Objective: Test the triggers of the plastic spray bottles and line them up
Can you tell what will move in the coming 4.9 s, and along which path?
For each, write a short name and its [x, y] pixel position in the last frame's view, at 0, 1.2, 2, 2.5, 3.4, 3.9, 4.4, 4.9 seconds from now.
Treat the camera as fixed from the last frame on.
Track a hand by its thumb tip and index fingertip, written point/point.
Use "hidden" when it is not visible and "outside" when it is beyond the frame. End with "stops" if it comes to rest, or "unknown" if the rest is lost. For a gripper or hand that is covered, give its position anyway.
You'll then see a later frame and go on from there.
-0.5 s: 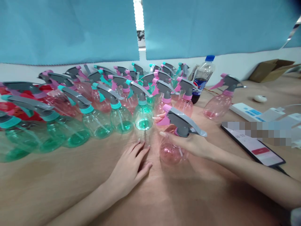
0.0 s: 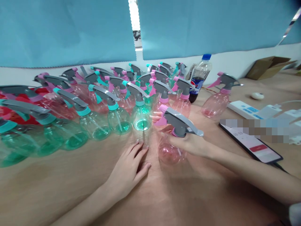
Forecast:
right hand: [164, 134]/[155, 121] [170, 135]/[168, 132] [171, 136]/[156, 121] [171, 136]/[157, 124] [170, 136]/[159, 124] [171, 135]/[164, 128] [167, 134]/[163, 127] [166, 152]/[171, 128]

